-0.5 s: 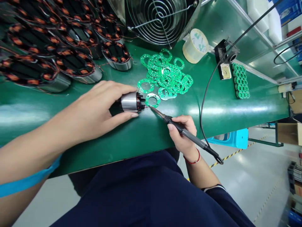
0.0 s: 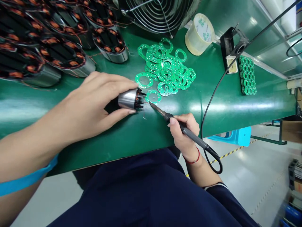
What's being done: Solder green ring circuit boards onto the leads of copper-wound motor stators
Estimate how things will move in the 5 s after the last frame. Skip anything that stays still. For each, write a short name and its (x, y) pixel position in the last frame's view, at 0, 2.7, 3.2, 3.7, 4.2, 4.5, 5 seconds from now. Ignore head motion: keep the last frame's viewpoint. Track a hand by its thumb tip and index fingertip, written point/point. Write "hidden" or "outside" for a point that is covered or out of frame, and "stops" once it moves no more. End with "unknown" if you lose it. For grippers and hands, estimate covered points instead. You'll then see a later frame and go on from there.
soldering iron: (184, 129) (165, 122) (173, 114) (161, 111) (170, 113) (171, 113) (161, 110)
copper-wound motor stator: (130, 100) (138, 114) (148, 108) (148, 104) (151, 107) (149, 107) (147, 102)
green ring circuit board: (153, 96) hidden (162, 106) (152, 99) (153, 104) (151, 103) (149, 99)
right hand: (171, 118)/(172, 122) (144, 118)/(149, 96) (157, 113)/(163, 90) (147, 104)/(149, 86) (161, 109)/(161, 91) (159, 109)/(161, 93) (154, 110)/(143, 84)

